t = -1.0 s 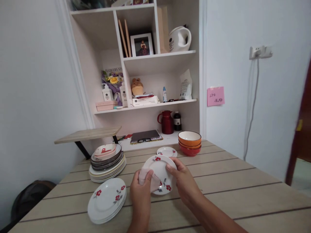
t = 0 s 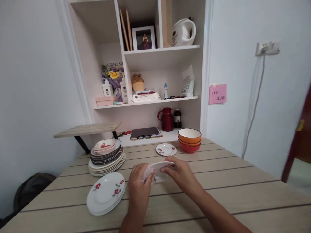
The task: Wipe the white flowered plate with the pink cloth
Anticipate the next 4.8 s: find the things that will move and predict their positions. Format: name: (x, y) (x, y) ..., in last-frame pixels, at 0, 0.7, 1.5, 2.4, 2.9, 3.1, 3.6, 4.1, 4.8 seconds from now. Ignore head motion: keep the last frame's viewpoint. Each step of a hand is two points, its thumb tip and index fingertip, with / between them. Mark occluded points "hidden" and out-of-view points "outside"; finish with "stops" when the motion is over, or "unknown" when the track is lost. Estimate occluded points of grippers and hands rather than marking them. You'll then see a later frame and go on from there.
white plate with red flowers: (159, 171) (158, 171) (162, 165) (163, 171) (162, 169) (162, 171) (161, 176) (163, 176) (160, 175)
pink cloth: (149, 173) (151, 172) (151, 177) (146, 171) (154, 174) (152, 171) (143, 171) (145, 177) (154, 179)
left hand: (151, 171)/(151, 167) (156, 171)/(152, 168) (152, 165)/(152, 164) (140, 162)/(139, 154) (152, 168)/(148, 156) (155, 168)/(149, 159) (137, 163)/(129, 158) (143, 162)/(140, 161) (149, 164)/(134, 153)
right hand: (162, 168)/(164, 170) (162, 172)/(162, 173) (167, 158)/(164, 153) (166, 162)/(164, 158) (166, 161)/(164, 159) (164, 164)/(163, 163) (161, 169)/(160, 169) (163, 165)/(161, 163) (162, 166)/(160, 163)

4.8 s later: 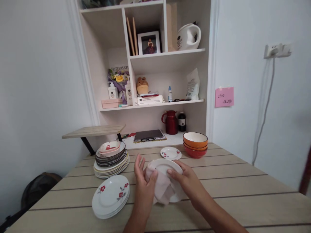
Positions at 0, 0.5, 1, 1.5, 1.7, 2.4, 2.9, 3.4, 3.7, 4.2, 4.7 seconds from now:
white plate with red flowers: (166, 179) (165, 188) (172, 176) (171, 176) (169, 177) (165, 179) (164, 174) (164, 176) (164, 176) (163, 179) (165, 173)
pink cloth: (160, 184) (155, 192) (156, 169) (158, 171) (157, 177) (154, 178) (152, 177) (157, 180) (158, 179) (156, 176) (154, 177)
left hand: (155, 168)/(139, 156) (143, 167)/(144, 179) (160, 171)/(155, 162) (157, 171)/(157, 166) (159, 175)/(157, 170) (160, 172)/(155, 168) (155, 171)/(152, 168) (160, 180)/(162, 176) (160, 179)/(160, 175) (160, 178)/(159, 173) (159, 170)/(154, 166)
right hand: (168, 170)/(165, 167) (165, 175)/(162, 169) (173, 164)/(170, 161) (172, 167)/(170, 165) (170, 170)/(169, 171) (166, 171)/(164, 167) (166, 168)/(164, 162) (168, 176)/(163, 177) (166, 174)/(165, 178) (166, 173)/(165, 176) (169, 165)/(165, 160)

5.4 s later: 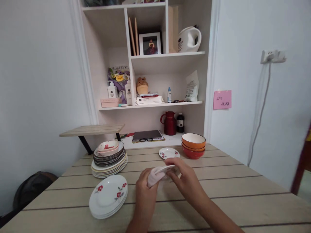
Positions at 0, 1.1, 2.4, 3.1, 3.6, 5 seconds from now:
white plate with red flowers: (163, 173) (168, 182) (163, 174) (163, 175) (164, 173) (165, 175)
left hand: (159, 177)/(159, 172) (158, 171)/(153, 165) (158, 178)/(159, 174) (157, 171)/(153, 169) (157, 173)/(154, 169) (158, 171)/(155, 168)
right hand: (170, 172)/(165, 164) (168, 166)/(167, 166) (170, 175)/(163, 174) (169, 168)/(166, 161) (169, 169)/(167, 161) (170, 166)/(170, 164)

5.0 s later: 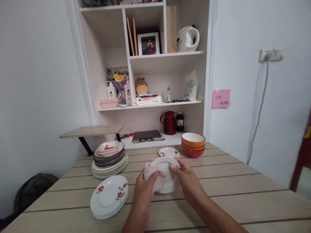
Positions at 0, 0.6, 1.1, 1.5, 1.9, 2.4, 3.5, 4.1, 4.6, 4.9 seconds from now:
white plate with red flowers: (165, 175) (162, 175) (166, 181) (164, 180) (162, 175) (163, 171) (164, 171) (165, 175) (167, 183) (166, 182)
left hand: (158, 171)/(155, 168) (156, 173)/(153, 169) (160, 179)/(160, 173) (160, 174)/(157, 170) (156, 170)/(153, 167) (156, 171)/(153, 168) (158, 170)/(155, 170) (161, 179)/(160, 174) (161, 176)/(158, 172) (159, 172)/(156, 170)
right hand: (170, 166)/(170, 164) (166, 171)/(166, 163) (168, 173)/(164, 174) (167, 169)/(165, 169) (169, 165)/(167, 159) (167, 167)/(167, 157) (171, 164)/(170, 163) (169, 171)/(165, 171) (168, 171)/(168, 174) (166, 169)/(165, 170)

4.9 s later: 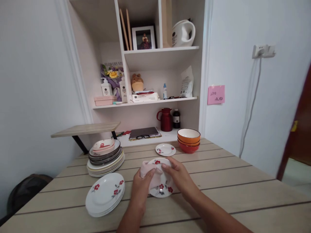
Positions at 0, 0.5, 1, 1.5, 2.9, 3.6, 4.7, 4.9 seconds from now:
white plate with red flowers: (161, 177) (159, 174) (156, 172) (159, 173) (159, 170) (158, 173) (158, 169) (160, 167)
right hand: (162, 165)/(160, 166) (164, 163)/(162, 158) (161, 165)/(159, 158) (165, 166)/(160, 167) (168, 165)/(162, 159) (164, 163)/(161, 161) (164, 162)/(163, 163) (166, 160)/(164, 158)

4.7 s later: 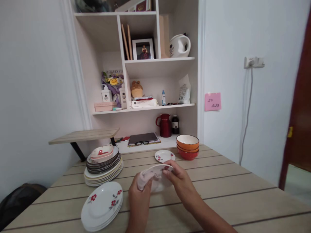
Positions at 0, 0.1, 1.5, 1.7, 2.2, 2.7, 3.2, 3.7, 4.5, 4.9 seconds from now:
white plate with red flowers: (158, 177) (159, 176) (159, 181) (159, 184) (160, 179) (159, 183) (159, 185) (157, 179) stops
left hand: (151, 177)/(150, 175) (151, 175)/(149, 174) (155, 181)/(155, 179) (156, 180)/(154, 177) (152, 176)/(151, 171) (157, 183)/(156, 178) (154, 177)/(151, 174) (152, 176)/(150, 174) (153, 176)/(152, 175) (151, 175)/(150, 173)
right hand: (164, 170)/(162, 171) (166, 168)/(164, 166) (162, 174)/(163, 178) (162, 173)/(164, 178) (165, 168)/(161, 164) (163, 178)/(159, 177) (161, 174)/(159, 176) (163, 169)/(160, 163) (164, 169)/(162, 169) (163, 169)/(161, 164)

